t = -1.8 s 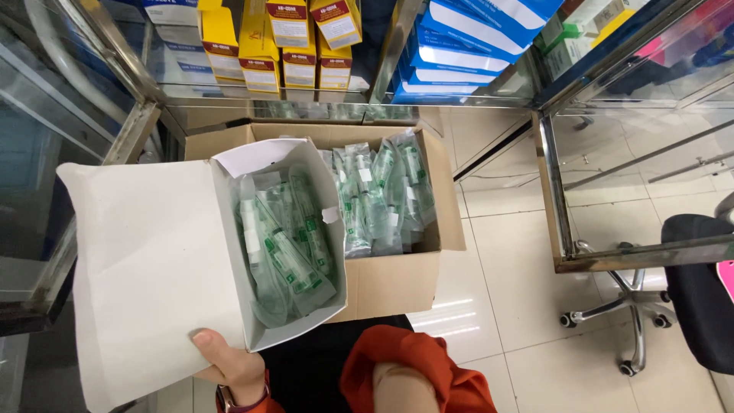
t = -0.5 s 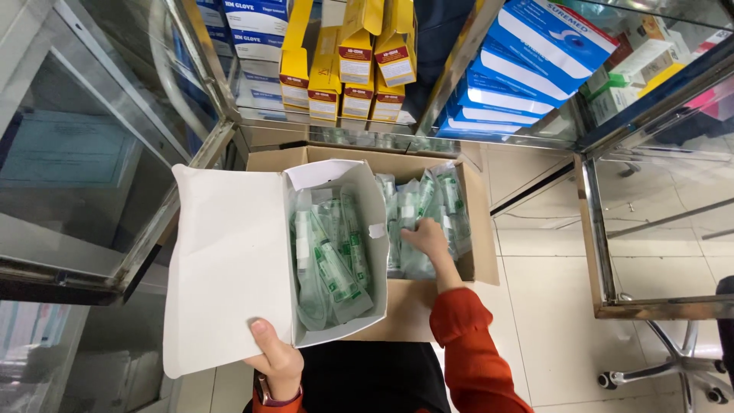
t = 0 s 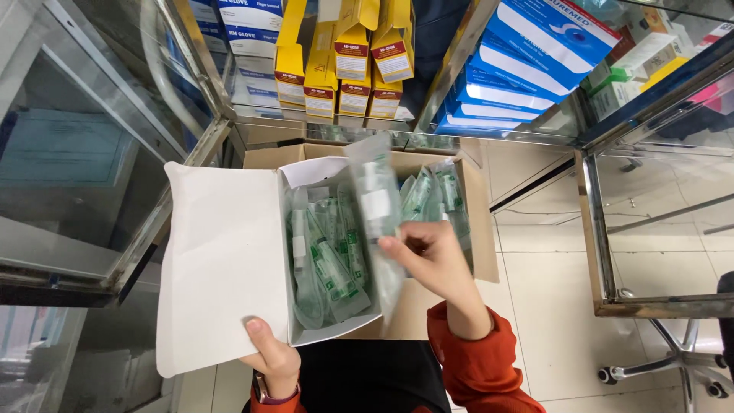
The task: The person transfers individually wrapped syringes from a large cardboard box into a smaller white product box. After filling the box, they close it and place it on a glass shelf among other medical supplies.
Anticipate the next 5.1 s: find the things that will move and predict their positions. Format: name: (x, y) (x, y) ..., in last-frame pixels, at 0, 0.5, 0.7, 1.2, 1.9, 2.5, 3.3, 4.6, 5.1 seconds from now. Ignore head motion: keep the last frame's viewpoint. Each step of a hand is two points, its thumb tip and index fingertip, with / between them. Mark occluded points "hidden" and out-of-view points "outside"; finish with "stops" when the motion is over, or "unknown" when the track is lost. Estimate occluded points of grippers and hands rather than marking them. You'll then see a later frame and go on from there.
wrapped syringe with white label: (377, 206) (335, 228) (338, 229) (334, 227) (335, 226) (332, 225) (338, 227) hidden hidden
green-printed wrapped syringe: (417, 197) (417, 197) (413, 207) (361, 218) (303, 268) (298, 268) hidden hidden hidden
green-printed wrapped syringe: hidden hidden hidden (416, 192) (411, 199) (411, 180) (314, 255) hidden hidden
green-printed wrapped syringe: hidden hidden hidden hidden hidden hidden (410, 222) (328, 237) (328, 238)
right hand: (387, 242)/(401, 260) (383, 232)/(402, 223) (384, 239)/(403, 219) (382, 242)/(394, 187) (394, 214)/(425, 195) (412, 198)/(413, 178) (404, 244)/(426, 239) (413, 240)/(436, 247) (424, 234)/(433, 237)

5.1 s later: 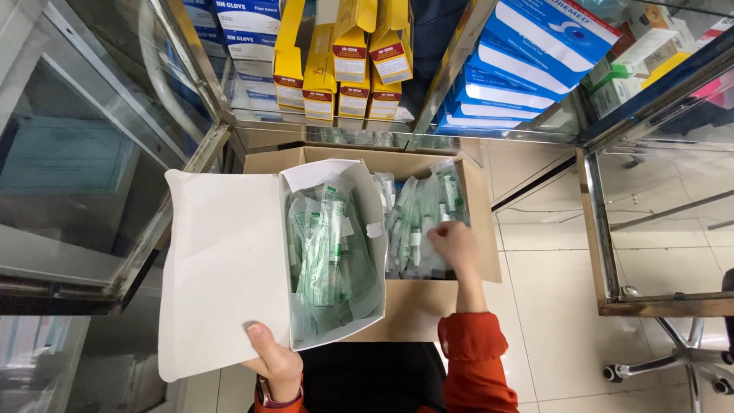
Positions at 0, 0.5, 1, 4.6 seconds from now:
green-printed wrapped syringe: (334, 239) (333, 238) (326, 224) hidden
wrapped syringe with white label: (431, 227) (363, 227) hidden hidden
right hand: (430, 234)/(438, 237) (407, 241)/(405, 248) (323, 295)/(301, 249) (418, 193)/(438, 174)

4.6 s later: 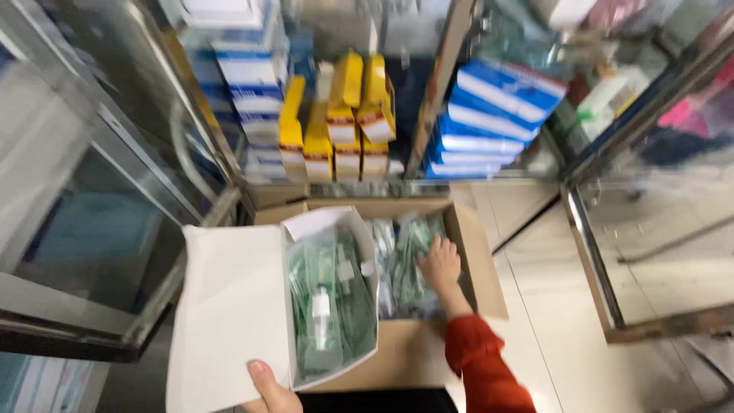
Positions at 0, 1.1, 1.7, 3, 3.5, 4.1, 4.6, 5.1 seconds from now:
white product box with open lid: hidden (298, 328) (291, 328) (308, 329) (308, 328) (309, 330) (328, 332) (309, 323)
green-printed wrapped syringe: (420, 247) (343, 304) (342, 303) (333, 301) (335, 294) hidden hidden hidden
right hand: (417, 256)/(433, 236) (418, 283)/(417, 257) (388, 295)/(391, 273) (349, 339)/(357, 304) (354, 323)/(353, 291) (361, 312)/(355, 288) (381, 293)/(381, 297) (373, 311)/(374, 314)

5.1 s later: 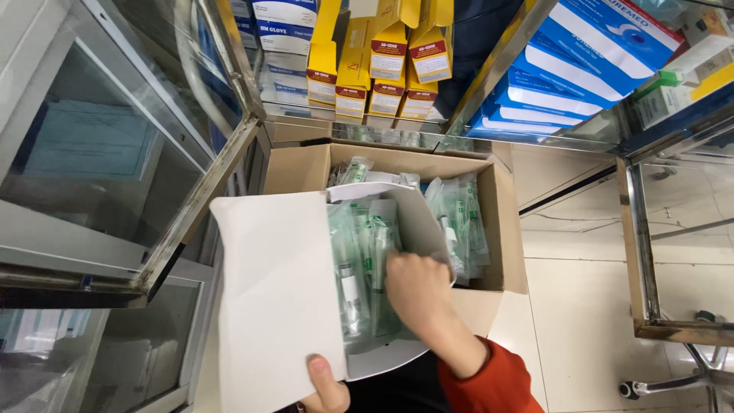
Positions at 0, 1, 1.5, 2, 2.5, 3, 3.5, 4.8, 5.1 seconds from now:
white product box with open lid: (339, 285) hidden hidden hidden (329, 275) stops
bunch of wrapped syringes: hidden (485, 233) (460, 217) (488, 186) (425, 230) (402, 244) (380, 246) (378, 251) (380, 255)
bunch of wrapped syringes: hidden hidden hidden hidden hidden hidden (487, 237) (468, 219) (468, 207)
right hand: (401, 270)/(402, 273) (518, 222)/(515, 224) (455, 233)/(476, 219) (488, 221)/(486, 222) (432, 283)/(435, 271) (415, 278)/(441, 221) (392, 298)/(394, 282) (470, 223)/(470, 214) (461, 225)/(479, 205)

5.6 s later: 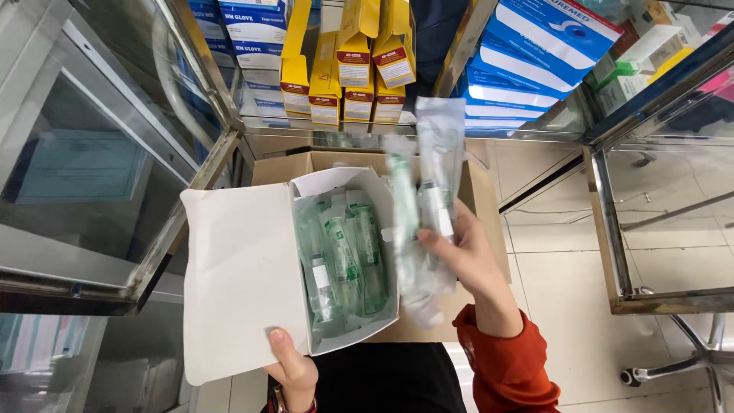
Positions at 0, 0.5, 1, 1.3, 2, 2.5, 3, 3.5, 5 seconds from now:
bunch of wrapped syringes: (427, 212) (382, 218) (349, 265) (349, 266) hidden hidden hidden hidden hidden
bunch of wrapped syringes: hidden hidden (432, 219) (436, 218) (401, 220) (337, 232) (332, 244) (338, 265) (349, 261)
right hand: (423, 233)/(424, 200) (379, 252)/(405, 205) (431, 230)/(450, 216) (416, 247)/(431, 214) (392, 257)/(403, 214) (384, 298)/(374, 295) (337, 311)/(323, 276) (417, 222)/(413, 204) (418, 217)/(427, 210)

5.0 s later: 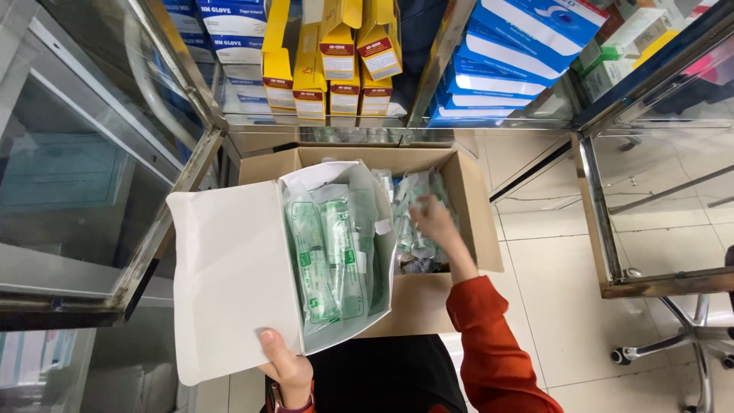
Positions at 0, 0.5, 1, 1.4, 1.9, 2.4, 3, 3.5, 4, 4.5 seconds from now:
bunch of wrapped syringes: (413, 209) (414, 199) (445, 204) (410, 227) (343, 218) (350, 245) (347, 244) (348, 246) hidden hidden
wrapped syringe with white label: hidden hidden hidden hidden hidden hidden (432, 204) (405, 211) (349, 250) (349, 247)
right hand: (408, 206)/(418, 199) (395, 215)/(415, 204) (437, 225)/(436, 182) (390, 255)/(384, 207) (333, 280)/(322, 232) (422, 187)/(425, 176) (418, 216)/(440, 207) (404, 211)/(410, 173) (416, 197)/(415, 184) (416, 226)/(440, 192)

